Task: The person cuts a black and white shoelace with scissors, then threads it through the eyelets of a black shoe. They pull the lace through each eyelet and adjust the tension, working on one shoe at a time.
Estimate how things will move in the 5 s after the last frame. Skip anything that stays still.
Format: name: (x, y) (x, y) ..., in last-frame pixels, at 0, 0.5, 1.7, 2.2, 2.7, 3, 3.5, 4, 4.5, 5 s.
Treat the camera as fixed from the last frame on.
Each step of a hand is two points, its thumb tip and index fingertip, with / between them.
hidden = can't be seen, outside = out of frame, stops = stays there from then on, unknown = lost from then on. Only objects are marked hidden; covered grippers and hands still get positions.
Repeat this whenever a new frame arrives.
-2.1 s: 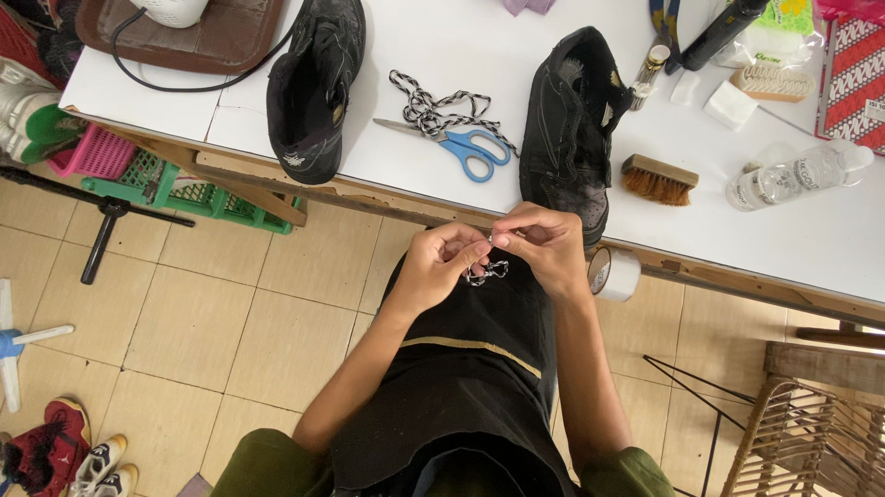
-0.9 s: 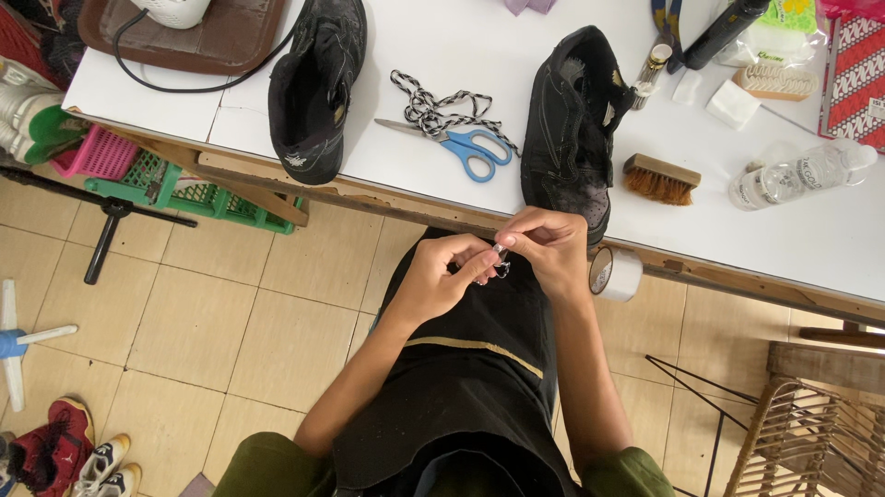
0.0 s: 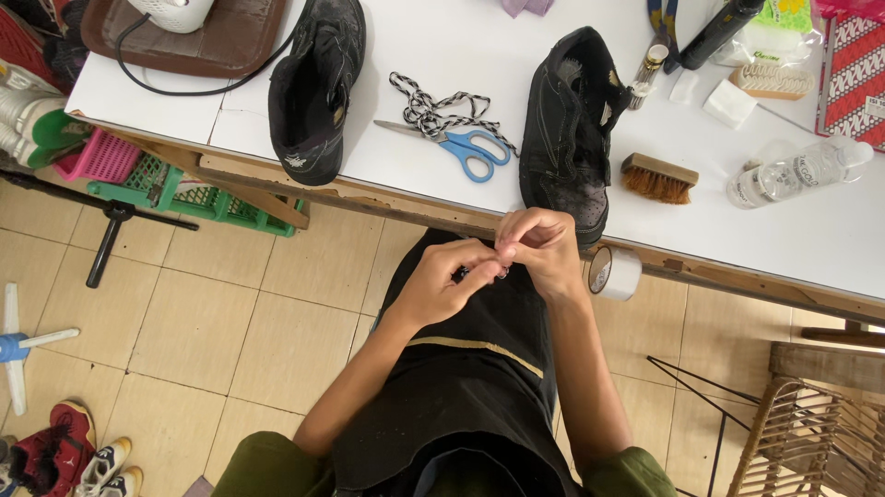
black and white shoelace: (495, 271) (492, 272) (489, 257) (525, 246) (544, 235) (548, 232) (556, 231) (577, 235) (583, 238) (567, 238)
left hand: (501, 263)/(507, 272) (497, 260)/(498, 267) (517, 263)/(507, 232) (527, 201)/(533, 195) (546, 201)/(548, 194) (563, 208)/(560, 183) (574, 206)/(573, 201) (598, 194)/(599, 191) (608, 196)/(607, 189) (584, 197)/(584, 196)
right hand: (498, 252)/(510, 247) (486, 243)/(496, 233) (506, 228)/(503, 223) (546, 223)/(562, 213) (541, 215)/(551, 200) (571, 209)/(575, 202) (583, 202)/(583, 195) (611, 194)/(606, 193) (611, 190)/(617, 180) (594, 194)/(591, 190)

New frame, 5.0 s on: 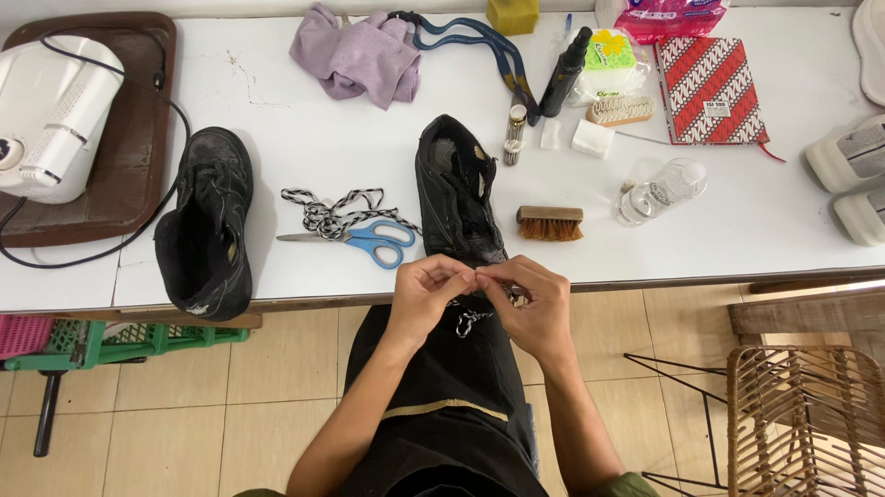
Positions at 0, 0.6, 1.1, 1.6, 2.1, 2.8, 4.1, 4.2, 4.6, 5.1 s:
black and white shoelace: (469, 319) (464, 322) (475, 324) (470, 313) (471, 307) (472, 308) (521, 291) (520, 289) (503, 248) (520, 293)
left hand: (476, 274)/(477, 272) (471, 280)/(476, 284) (473, 275)/(481, 288) (482, 267)/(486, 281) (491, 268)/(495, 283) (499, 261)/(500, 259) (498, 245)/(498, 242) (498, 246)/(497, 243) (497, 246)/(497, 243) (497, 253)/(494, 245)
right hand: (478, 275)/(474, 274) (477, 283)/(468, 291) (481, 291)/(475, 287) (492, 285)/(485, 285) (499, 273)/(498, 273) (505, 261)/(503, 263) (513, 241)/(518, 244) (512, 242)/(518, 246) stops

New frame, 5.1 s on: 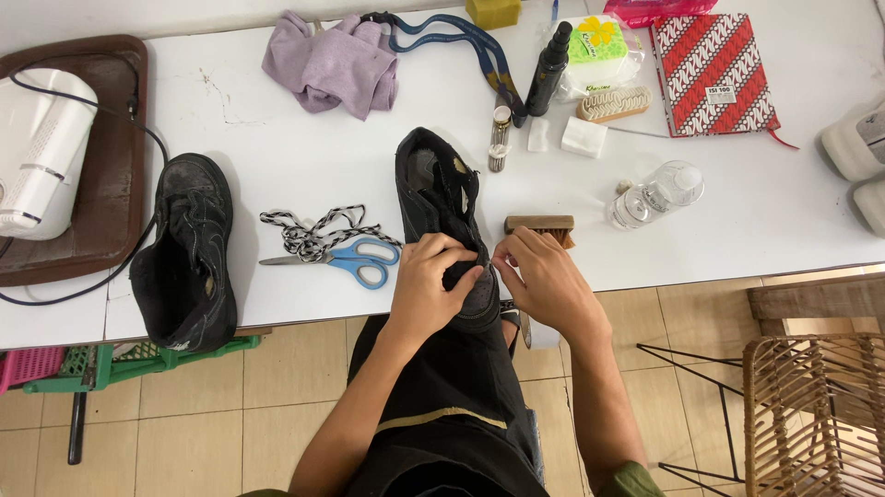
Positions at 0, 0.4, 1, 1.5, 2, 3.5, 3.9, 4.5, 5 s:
black and white shoelace: (506, 312) (486, 264) (486, 263) (487, 265) hidden (487, 283) (467, 299) stops
left hand: (480, 270)/(477, 262) (479, 270)/(477, 263) (479, 269)/(478, 262) (481, 269)/(477, 262) (488, 267)/(479, 263) (488, 287)/(487, 286) (463, 297)/(465, 295) (465, 305)/(464, 304) (470, 303)/(472, 306)
right hand: (496, 265)/(503, 265) (491, 261)/(496, 264) (492, 260)/(500, 263) (489, 258)/(498, 261) (493, 259)/(494, 260) (484, 285)/(487, 283) (467, 303)/(469, 298) stops

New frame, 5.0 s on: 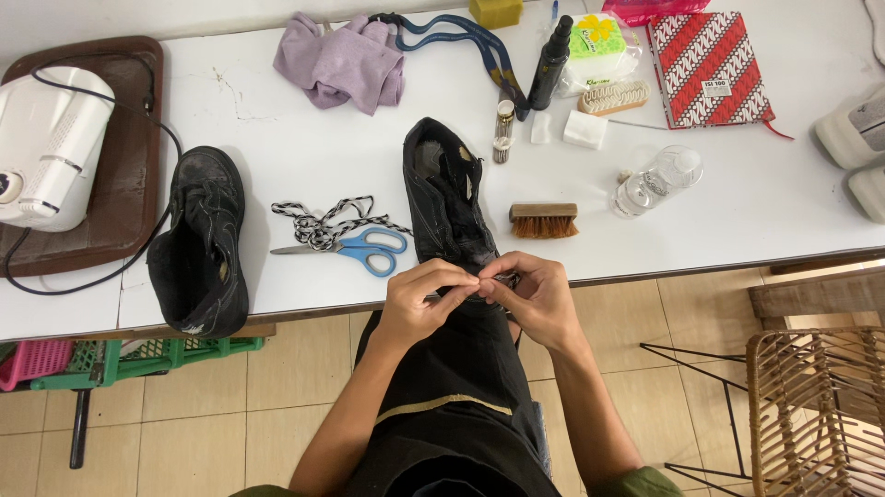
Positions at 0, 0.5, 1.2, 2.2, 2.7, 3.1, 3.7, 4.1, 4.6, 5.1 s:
black shoe: (448, 207) (448, 207) (448, 207) (451, 208) (451, 207) (452, 208) (452, 211) (455, 216) (455, 215) (464, 221)
black and white shoelace: (478, 283) (439, 304) (472, 276) (497, 246) (494, 244) (497, 236) (515, 299) (488, 250) (495, 252) (496, 294)
left hand: (479, 280)/(482, 282) (468, 273)/(468, 276) (474, 270)/(474, 278) (484, 249)/(483, 243) (489, 247)/(487, 246) (490, 246)/(488, 244) (491, 246)/(486, 247) (484, 252)/(475, 257) (481, 274)/(479, 244) (477, 274)/(485, 276)
right hand: (479, 285)/(482, 281) (480, 272)/(478, 281) (480, 269)/(477, 274) (502, 245)/(503, 247) (501, 242)/(500, 244) (503, 236)/(496, 234) (494, 258)/(487, 232) (488, 258)/(484, 241) (494, 257)/(480, 238) (491, 268)/(487, 260)

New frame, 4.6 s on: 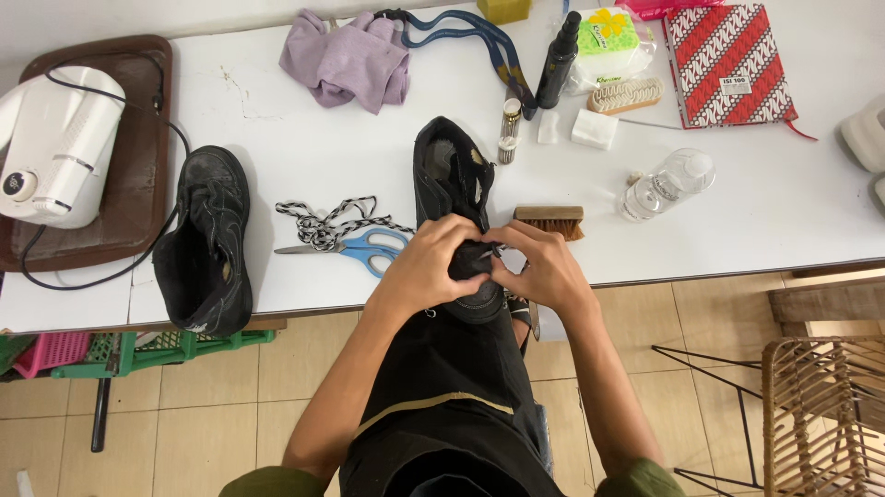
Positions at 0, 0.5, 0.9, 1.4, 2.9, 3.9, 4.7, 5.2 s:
black shoe: (455, 215) (465, 222) stops
black and white shoelace: (495, 254) (496, 296) (492, 298) (491, 303) (500, 267) (506, 258) (509, 280) (507, 267)
left hand: (481, 276)/(479, 246) (477, 276)/(485, 278) (488, 280)/(483, 256) (486, 251)/(481, 262) (486, 243)/(492, 246) (501, 244)/(500, 257) (497, 254)/(488, 260) (498, 251)/(485, 264)
right hand: (495, 258)/(481, 240) (492, 270)/(488, 261) (488, 270)/(486, 260) (476, 267)/(493, 263) (488, 260)/(496, 256) (496, 261)/(504, 256) (499, 273)/(500, 251) (493, 268)/(501, 256)

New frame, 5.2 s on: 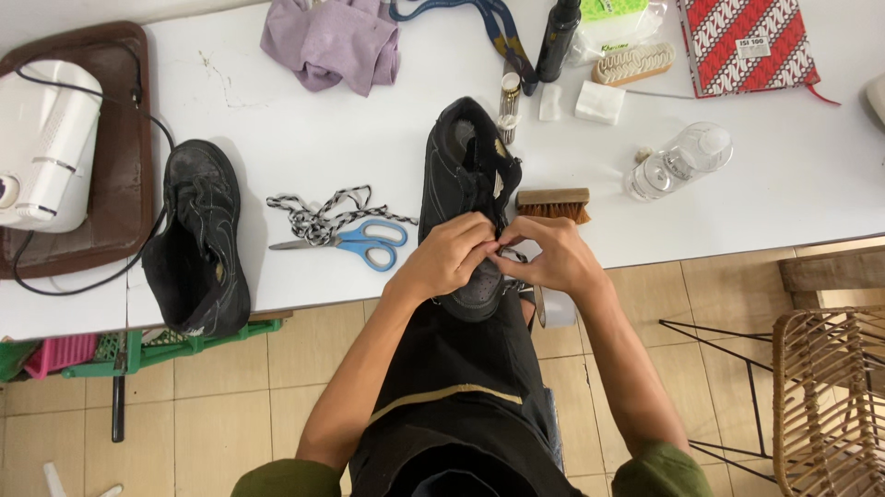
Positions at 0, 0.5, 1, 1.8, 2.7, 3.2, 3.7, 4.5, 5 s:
black and white shoelace: (509, 257) (502, 250) (499, 251) (489, 248) (462, 306) (436, 312) (486, 253) (435, 287) (475, 259)
wooden brush with brown bristles: (553, 204) (610, 134) (602, 127) stops
left hand: (499, 241)/(486, 255) (482, 222)/(479, 235) (487, 240)/(489, 245) (480, 251)/(475, 244) (463, 289)/(464, 281) (494, 246)/(488, 243) (469, 218)/(464, 226) (429, 273)/(436, 278) (443, 297)/(452, 313)
right hand: (494, 258)/(503, 245) (510, 239)/(520, 247) (485, 257)/(490, 236) (515, 255)/(514, 258) (435, 371)/(430, 369) (509, 256)/(502, 245) (480, 265)/(494, 260) (441, 302)/(439, 285) (528, 224)/(503, 213)

